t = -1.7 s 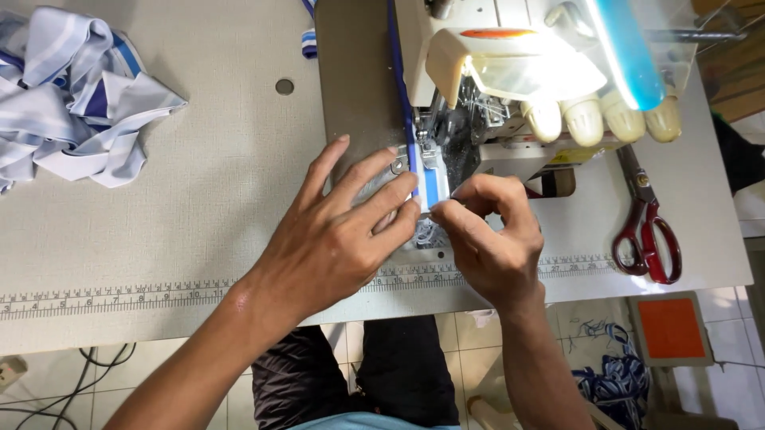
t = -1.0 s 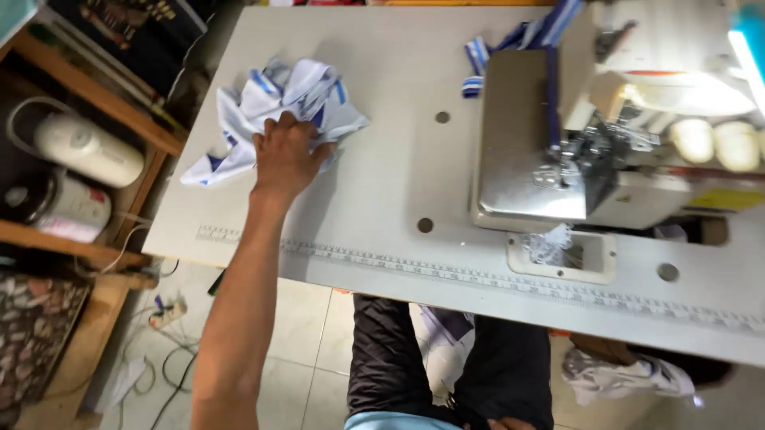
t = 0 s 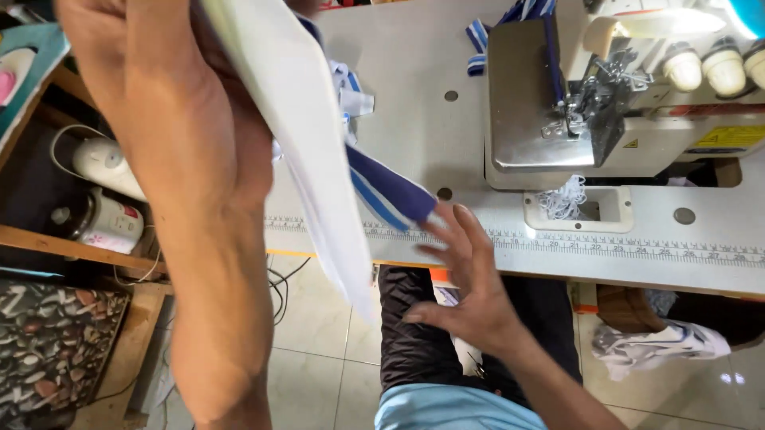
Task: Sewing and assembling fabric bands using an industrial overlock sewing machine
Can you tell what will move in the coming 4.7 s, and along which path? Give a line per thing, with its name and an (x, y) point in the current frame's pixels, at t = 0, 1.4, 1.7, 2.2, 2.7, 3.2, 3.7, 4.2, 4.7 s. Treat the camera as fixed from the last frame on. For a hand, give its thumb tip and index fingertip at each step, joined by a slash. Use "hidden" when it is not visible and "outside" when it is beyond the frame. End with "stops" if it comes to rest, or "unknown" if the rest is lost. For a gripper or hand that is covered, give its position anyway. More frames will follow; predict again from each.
blue, white and purple striped fabric band: (329, 167) (544, 286) (560, 314) (556, 311) (538, 284) (545, 233) (555, 206) (555, 223) (556, 220)
left hand: outside (540, 297)/(534, 272) (574, 325)/(578, 301) (541, 303)/(545, 303) (552, 275)/(556, 277) (555, 183)/(555, 197) (554, 143)/(551, 121) (553, 128)/(538, 58) (521, 137)/(505, 78)
right hand: (412, 314)/(453, 215) (575, 302)/(602, 244) (568, 317)/(592, 262) (563, 308)/(565, 290) (534, 326)/(580, 250) (540, 283)/(587, 221) (542, 227)/(551, 216) (556, 210)/(562, 201) (560, 204)/(562, 192)

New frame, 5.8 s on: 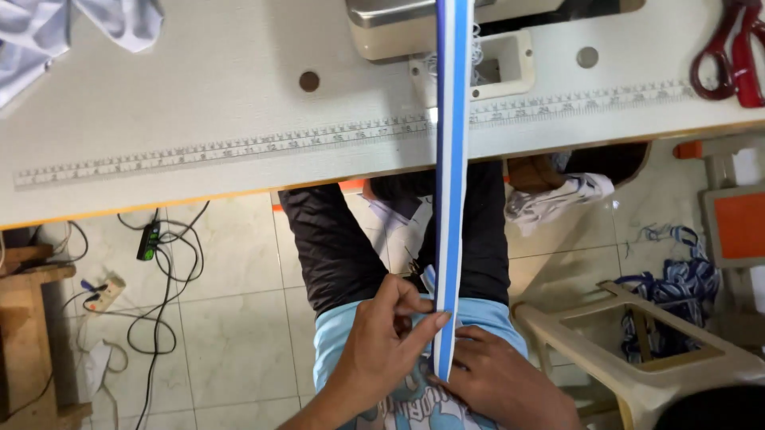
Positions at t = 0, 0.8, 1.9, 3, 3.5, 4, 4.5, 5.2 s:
blue, white and purple striped fabric band: (449, 215) (462, 190) (457, 83) (453, 136) (445, 165) (455, 138) (459, 89) (456, 16)
left hand: (445, 316)/(416, 313) (461, 348)/(426, 339) (389, 33)/(464, 1) (368, 263)/(372, 246) (452, 291)/(422, 284) (451, 311)/(424, 290) (331, 38)/(458, 6) (350, 73)/(455, 12)
right hand: (428, 382)/(435, 370) (456, 343)/(455, 332) (458, 185)/(450, 169) (427, 227)/(437, 193) (436, 331)/(442, 321) (452, 304)/(453, 294) (456, 268)/(457, 259) (471, 79)/(456, 68)

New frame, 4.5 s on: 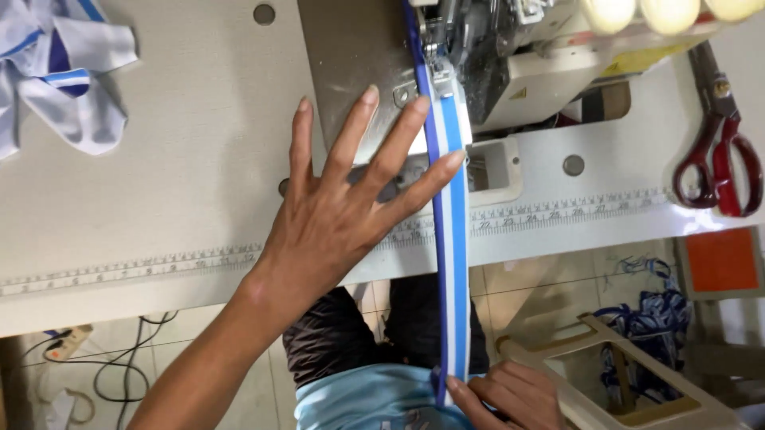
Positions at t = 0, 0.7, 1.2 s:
blue, white and purple striped fabric band: (452, 215) (448, 144) (445, 144)
left hand: (316, 166)/(452, 154) (336, 187)/(449, 157) (454, 241)/(416, 226)
right hand: (450, 388)/(451, 381) (463, 198)/(448, 191) (459, 142)/(440, 145)

